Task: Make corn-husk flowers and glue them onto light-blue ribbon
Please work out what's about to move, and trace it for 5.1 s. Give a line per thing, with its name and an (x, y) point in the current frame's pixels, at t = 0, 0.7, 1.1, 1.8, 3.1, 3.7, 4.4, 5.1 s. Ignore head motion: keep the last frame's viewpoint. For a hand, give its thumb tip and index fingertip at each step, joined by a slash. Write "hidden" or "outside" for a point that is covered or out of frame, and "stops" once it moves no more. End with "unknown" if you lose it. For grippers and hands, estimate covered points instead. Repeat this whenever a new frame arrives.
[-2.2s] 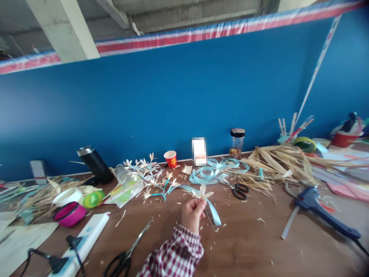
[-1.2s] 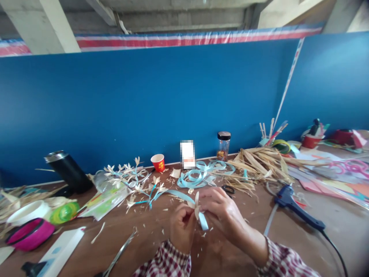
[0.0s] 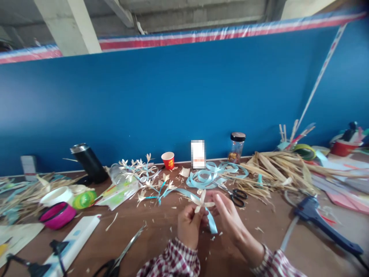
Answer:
corn-husk flower: (201, 203) (193, 196) (192, 195) (187, 194) (183, 190) stops
left hand: (205, 206)/(206, 213) (197, 202)/(197, 205) (196, 201)/(196, 207) (193, 199)/(193, 202) (189, 196)/(188, 200) stops
right hand: (214, 195)/(206, 197) (203, 208)/(203, 218) (201, 215)/(201, 217) (199, 219)/(200, 220) (204, 207)/(200, 215) (204, 218)/(200, 218) stops

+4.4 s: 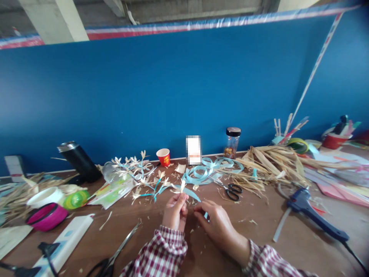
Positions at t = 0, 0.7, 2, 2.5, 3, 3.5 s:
left hand: (186, 194)/(185, 197) (185, 194)/(183, 198) (190, 197)/(191, 201) (191, 197)/(192, 202) (191, 195)/(192, 195) (193, 196)/(193, 199)
right hand: (199, 213)/(196, 214) (198, 212)/(196, 216) (196, 213)/(194, 217) (195, 213)/(194, 217) (203, 200)/(204, 204) (199, 210)/(196, 214)

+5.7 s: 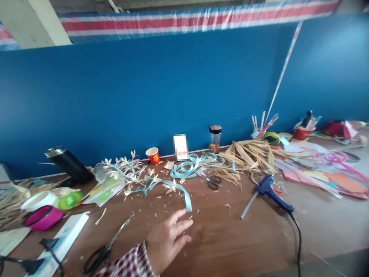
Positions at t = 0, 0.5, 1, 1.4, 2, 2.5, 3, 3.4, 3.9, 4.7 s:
corn-husk flower: (172, 186) (172, 186) (172, 186) (172, 186) (175, 184) (172, 185) (171, 185) (154, 179) (99, 192) (168, 182)
light-blue ribbon strip: (183, 190) (183, 190) (183, 190) (183, 190) (183, 190) (183, 190) (183, 190) (183, 190) (152, 185) (196, 204)
left hand: (187, 236)/(192, 223) (149, 276)/(163, 259) outside/(120, 262) (166, 218)/(170, 214) (178, 189)/(179, 192) (174, 190)/(176, 193) (174, 190)/(173, 194) (158, 187)/(159, 188) (110, 198)/(111, 197) (172, 189)/(172, 187)

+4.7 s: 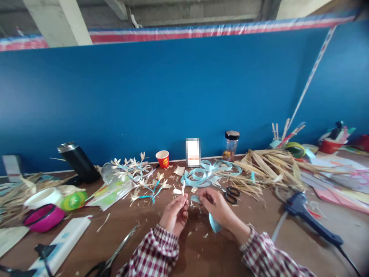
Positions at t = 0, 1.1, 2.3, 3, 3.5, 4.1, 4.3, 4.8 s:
corn-husk flower: (181, 190) (194, 196) (194, 195) (193, 196) (192, 196) (194, 198) (195, 198) (197, 196)
light-blue ribbon strip: (212, 219) (215, 224) (214, 226) (214, 226) (214, 227) (224, 204) stops
left hand: (185, 198)/(185, 196) (195, 206)/(192, 203) (194, 203)/(191, 202) (195, 203)/(191, 202) (194, 203)/(191, 203) (194, 207)/(194, 205) (195, 208)/(195, 205) (194, 205)/(195, 203)
right hand: (199, 197)/(201, 200) (198, 200)/(199, 207) (198, 201)/(197, 207) (197, 202)/(195, 206) (196, 202)/(195, 206) (194, 204)/(196, 208) (195, 202)/(196, 207) (196, 201)/(196, 205)

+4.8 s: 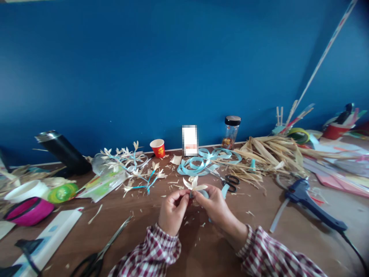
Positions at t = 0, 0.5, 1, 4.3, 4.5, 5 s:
corn-husk flower: (193, 185) (192, 186) (190, 186) (183, 184) (184, 184) (187, 185)
light-blue ribbon strip: (224, 192) (224, 191) (224, 192) (212, 219) (213, 223) (211, 225)
blue hot glue gun: (303, 195) (303, 195) (303, 195) (345, 185) (286, 200) (228, 201)
right hand: (193, 191)/(193, 194) (192, 192)/(191, 196) (193, 193)/(192, 196) (361, 203)/(345, 207) (300, 217)/(289, 222) (236, 214)/(233, 225)

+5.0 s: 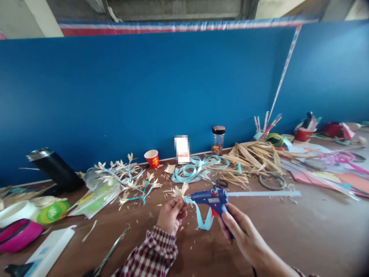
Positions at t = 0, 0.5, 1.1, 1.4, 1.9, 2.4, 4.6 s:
right hand: (222, 212)/(222, 223) (218, 212)/(217, 220) (218, 214)/(217, 220) (221, 211)/(220, 221) (220, 210)/(221, 227) (219, 212)/(219, 226) (217, 210)/(209, 220)

